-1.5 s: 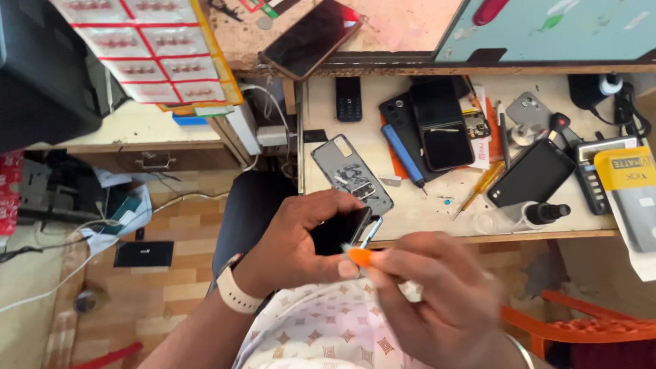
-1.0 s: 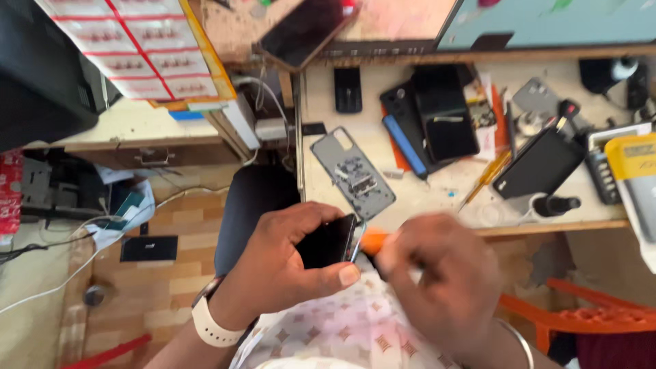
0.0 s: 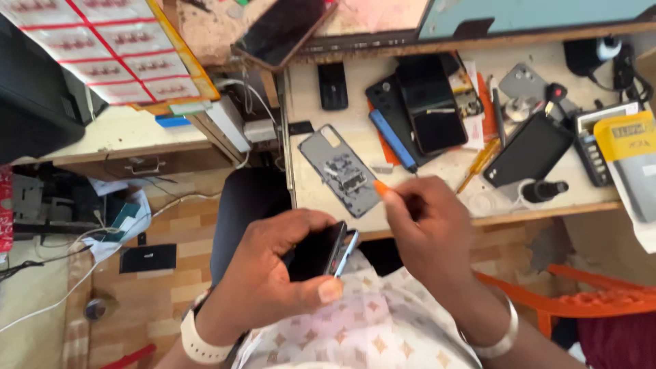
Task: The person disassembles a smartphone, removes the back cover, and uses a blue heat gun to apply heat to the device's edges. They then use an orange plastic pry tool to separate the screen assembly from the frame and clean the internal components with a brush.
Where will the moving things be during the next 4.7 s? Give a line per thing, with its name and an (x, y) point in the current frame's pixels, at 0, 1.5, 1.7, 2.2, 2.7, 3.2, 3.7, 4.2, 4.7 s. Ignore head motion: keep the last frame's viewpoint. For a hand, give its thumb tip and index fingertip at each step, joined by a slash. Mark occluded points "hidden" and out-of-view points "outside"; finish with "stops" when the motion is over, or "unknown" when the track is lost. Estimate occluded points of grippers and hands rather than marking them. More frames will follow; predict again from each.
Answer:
light-blue smartphone without back cover: (323, 253) (314, 249) (318, 248) (309, 251) (313, 243) (316, 256) (315, 247) (313, 249) (316, 265)
orange and teal toothbrush: (405, 204) (387, 222) (394, 203) (364, 255) (371, 259) (385, 227) (381, 208) (363, 262) (382, 212)
left hand: (340, 294)/(335, 238) (325, 280)/(327, 227) (327, 286)/(331, 230) (333, 281)/(329, 228) (332, 284)/(329, 229) (334, 287)/(329, 228) (327, 281)/(328, 233) (326, 287)/(326, 238) (318, 302)/(330, 246)
right hand: (383, 203)/(391, 203) (365, 210)/(375, 207) (372, 197)/(381, 197) (354, 246)/(362, 237) (365, 240)/(377, 241) (365, 209)/(377, 210) (368, 208)/(379, 212) (360, 244)/(375, 243) (359, 206)/(368, 200)

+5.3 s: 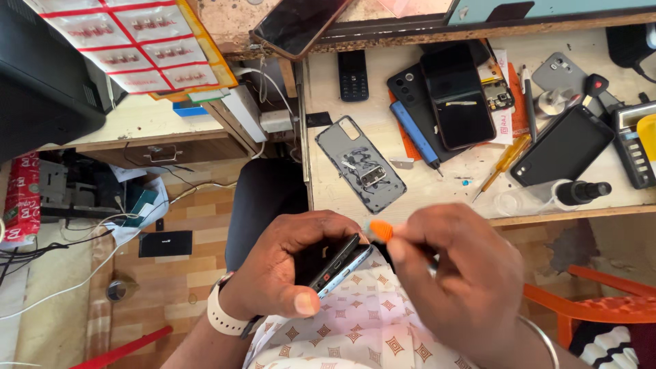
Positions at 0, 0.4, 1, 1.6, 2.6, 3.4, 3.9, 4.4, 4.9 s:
light-blue smartphone without back cover: (334, 263) (336, 265) (337, 257) (330, 259) (340, 258) (329, 255) (313, 238) (312, 234) (323, 246)
orange and teal toothbrush: (420, 254) (427, 248) (436, 151) (431, 140) (431, 140) (424, 135) (392, 210) (372, 248) (396, 210)
left hand: (309, 307)/(358, 244) (329, 303)/(353, 240) (322, 292)/(352, 242) (335, 308)/(346, 235) (369, 301)/(346, 223) (346, 305)/(342, 229) (305, 272)/(326, 217) (322, 279)/(332, 217) (330, 289)/(338, 220)
right hand: (395, 242)/(405, 233) (392, 226)/(400, 223) (398, 138)/(383, 127) (379, 220)/(379, 216) (371, 247)/(373, 240) (420, 155)/(424, 135) (402, 231)/(389, 192) (389, 268)/(366, 226) (395, 230)/(385, 196)

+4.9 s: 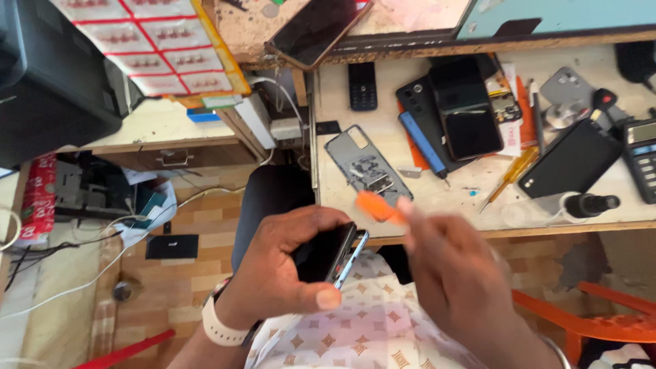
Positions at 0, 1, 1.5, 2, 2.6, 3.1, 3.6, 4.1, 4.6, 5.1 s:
light-blue smartphone without back cover: (334, 254) (336, 255) (333, 256) (337, 255) (329, 258) (326, 240) (322, 257) (322, 272) (332, 272) (341, 271)
orange and teal toothbrush: (408, 220) (419, 223) (415, 213) (396, 273) (413, 212) (384, 264) (415, 203) (423, 228) (399, 227) (402, 235)
left hand: (341, 297)/(349, 228) (337, 294)/(352, 230) (310, 296)/(350, 238) (324, 299)/(353, 242) (317, 299)/(345, 242) (322, 286)/(342, 234) (301, 295)/(344, 239) (293, 313)/(348, 252) (316, 306)/(361, 251) (330, 305)/(367, 255)
right hand: (406, 239)/(396, 206) (417, 243)/(408, 213) (419, 235)/(407, 198) (406, 273)/(395, 244) (414, 239)/(399, 198) (400, 271)/(386, 248) (419, 230)/(400, 191) (428, 238)/(412, 209) (399, 260)/(367, 244) (399, 258)/(374, 244)

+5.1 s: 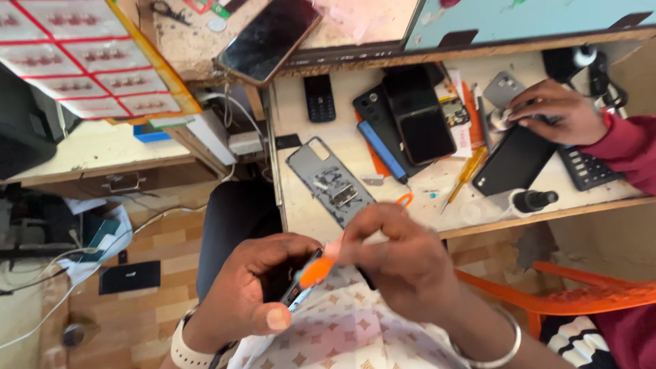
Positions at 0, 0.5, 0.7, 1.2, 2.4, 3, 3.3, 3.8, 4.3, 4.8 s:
light-blue smartphone without back cover: (295, 283) (293, 274) (292, 275) (289, 269) (303, 273) (305, 266) (299, 296) (328, 294) (333, 283) (334, 273)
orange and teal toothbrush: (357, 239) (397, 182) (395, 162) (345, 189) stops
left hand: (281, 322)/(324, 262) (260, 312)/(315, 255) (255, 311)/(313, 258) (264, 311)/(319, 251) (285, 307)/(326, 254) (305, 301)/(331, 253) (315, 276)/(348, 259) (298, 334)/(354, 277) (317, 285)/(346, 261) (316, 249)/(321, 261)
right hand: (354, 262)/(325, 253) (388, 194)/(373, 185) (383, 163)/(387, 148) (505, 102)/(473, 93) (328, 284)/(330, 248) (322, 296)/(332, 268) (324, 297)/(343, 265) (352, 302)/(362, 253) (363, 275)/(368, 260) (362, 257)/(355, 249)

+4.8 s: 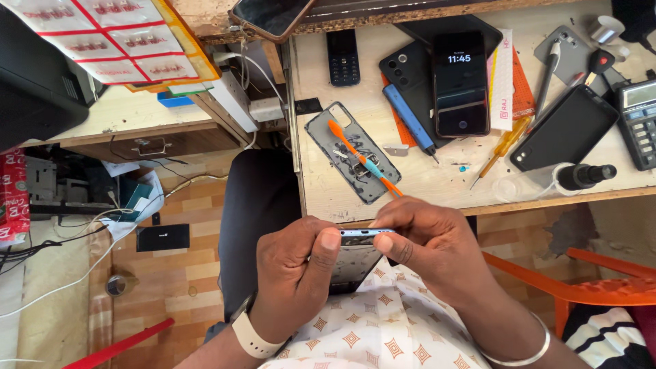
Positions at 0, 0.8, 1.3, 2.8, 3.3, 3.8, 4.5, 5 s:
light-blue smartphone without back cover: (354, 256) (360, 266) (346, 252) (394, 205) (385, 202) (372, 189) (389, 230) (319, 200)
left hand: (336, 231)/(340, 243) (356, 243)/(351, 249) (311, 219)/(341, 222) unknown
right hand: (384, 241)/(377, 232) (382, 255)/(372, 243) (380, 233)/(371, 229) (414, 261)/(396, 261) (402, 266)/(391, 258) (391, 260)/(378, 258) (453, 226)/(439, 207) (396, 221)/(405, 198)

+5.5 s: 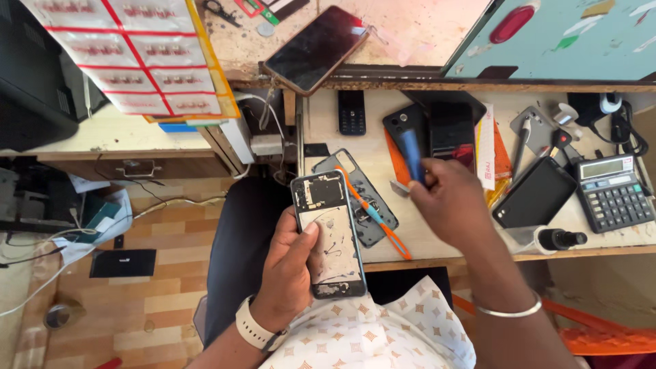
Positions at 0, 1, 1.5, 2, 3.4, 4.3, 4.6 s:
orange and teal toothbrush: (372, 212) (372, 212) (372, 212) (370, 208) (402, 172) stops
blue pen-shaped electric tool: (413, 159) (424, 231) (414, 233) (390, 215) (413, 200) (413, 212) (417, 213)
left hand: (312, 225)/(321, 210) (310, 233)/(310, 204) (316, 231)/(313, 200) (311, 225)/(317, 207) (346, 243)/(301, 185) (354, 241)/(351, 228) (351, 238)/(351, 230)
right hand: (415, 186)/(421, 166) (419, 241)/(420, 222) (408, 242)/(403, 225) (379, 233)/(397, 217) (403, 203)/(405, 188) (412, 216)/(405, 202) (419, 212)/(409, 202)

